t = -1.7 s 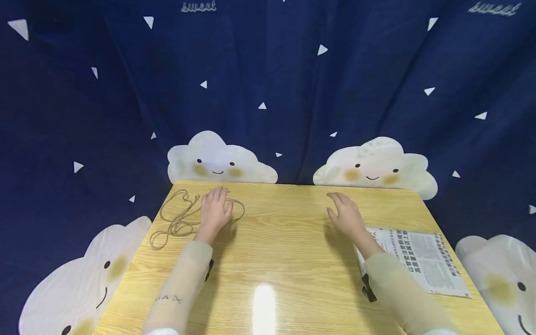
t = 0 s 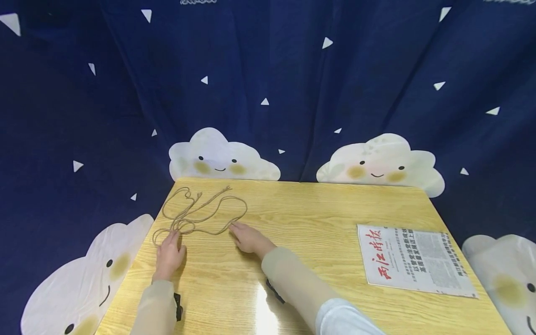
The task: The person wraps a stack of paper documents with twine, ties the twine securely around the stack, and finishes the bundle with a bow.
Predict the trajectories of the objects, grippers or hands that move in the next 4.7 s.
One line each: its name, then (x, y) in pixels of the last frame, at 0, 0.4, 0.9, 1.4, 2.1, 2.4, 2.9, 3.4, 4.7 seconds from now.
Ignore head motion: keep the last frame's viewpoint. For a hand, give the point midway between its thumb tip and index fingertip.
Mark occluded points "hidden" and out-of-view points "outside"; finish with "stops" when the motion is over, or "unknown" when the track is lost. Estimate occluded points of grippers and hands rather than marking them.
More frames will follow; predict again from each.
brown twine: (195, 217) (196, 217) (198, 218) (202, 222) (213, 226) (224, 226) (245, 231) (257, 240) (265, 244)
left hand: (183, 237) (187, 239) (189, 238) (196, 244) (210, 240) (215, 238) (223, 238) (225, 241) (270, 251)
right hand: (234, 233) (227, 236) (230, 241) (243, 246) (262, 234) (282, 229) (322, 231) (337, 258) (313, 234)

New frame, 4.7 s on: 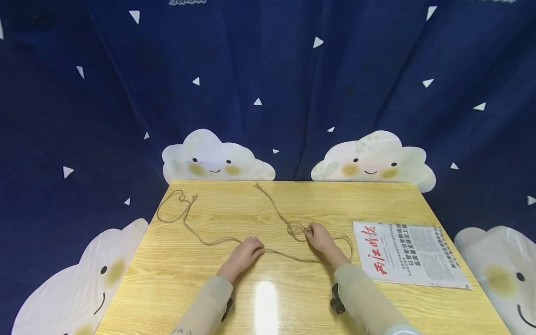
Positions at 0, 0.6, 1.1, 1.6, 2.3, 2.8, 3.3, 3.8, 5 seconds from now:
brown twine: (261, 244) (265, 249) (265, 249) (265, 249) (266, 250) (266, 245) (266, 239) (267, 237) (268, 234)
left hand: (267, 251) (253, 250) (252, 250) (261, 250) (251, 248) (245, 244) (246, 240) (250, 238) (310, 250)
right hand: (309, 233) (360, 225) (351, 235) unknown

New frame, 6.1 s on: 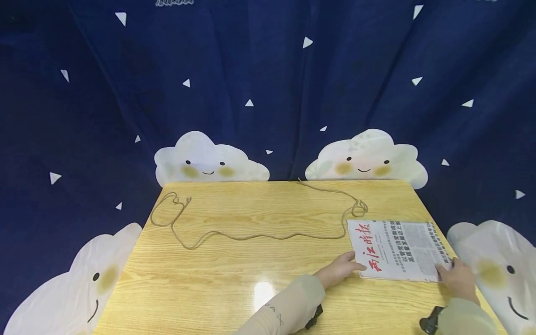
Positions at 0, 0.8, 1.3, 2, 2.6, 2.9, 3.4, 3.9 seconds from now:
stack of folded newspapers: (401, 250) (401, 263) (401, 263) (362, 249) (338, 260) (326, 261) (308, 255) (292, 244)
left hand: (365, 259) (356, 257) (359, 258) (324, 246) (300, 242) (287, 239) (272, 233) (276, 249)

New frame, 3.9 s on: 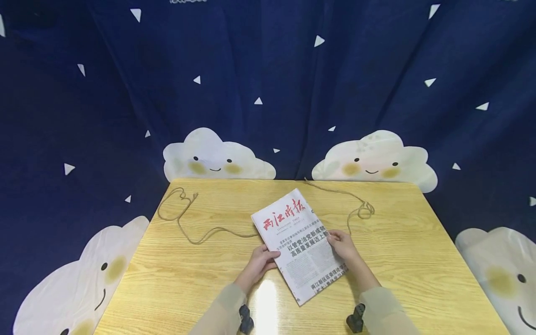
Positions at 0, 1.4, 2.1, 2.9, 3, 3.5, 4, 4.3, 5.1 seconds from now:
brown twine: (256, 234) (256, 234) (256, 234) (256, 234) (256, 234) (256, 234) (256, 234) (267, 223) (265, 226)
stack of folded newspapers: (297, 244) (277, 227) (280, 230) (284, 228) (285, 226) (291, 221) (290, 220) (290, 220) (279, 223)
left hand: (281, 248) (255, 221) (256, 226) (265, 236) (266, 233) (272, 227) (254, 220) (236, 223) (220, 222)
right hand: (329, 234) (305, 233) (307, 231) (309, 235) (310, 233) (314, 228) (314, 228) (314, 228) (304, 229)

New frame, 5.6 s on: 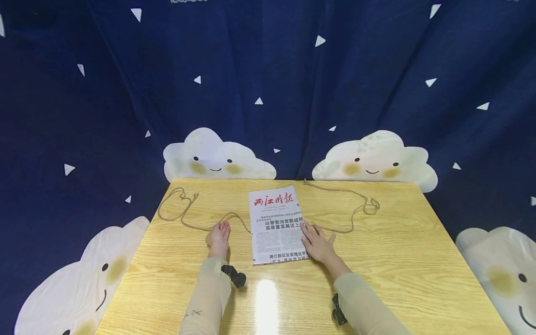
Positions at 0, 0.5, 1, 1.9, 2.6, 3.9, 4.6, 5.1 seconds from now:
brown twine: (266, 226) (267, 223) (272, 214) (288, 214) (289, 216) (291, 216) (314, 213) (325, 217)
left hand: (223, 222) (228, 212) (255, 198) (293, 220) (260, 224) (259, 231) stops

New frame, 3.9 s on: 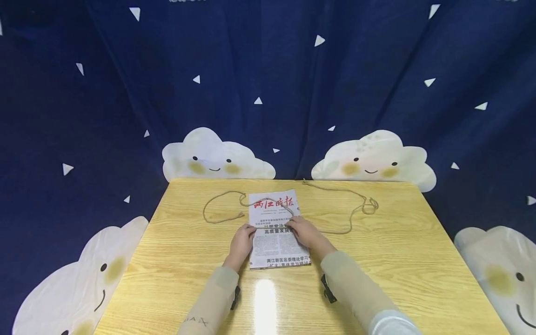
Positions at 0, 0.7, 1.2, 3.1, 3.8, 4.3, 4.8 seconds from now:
brown twine: (291, 216) (314, 212) (325, 217) (329, 219) (338, 222) (331, 222) (324, 222)
right hand: (290, 226) (334, 223) (356, 224) (365, 217) (394, 208) unknown

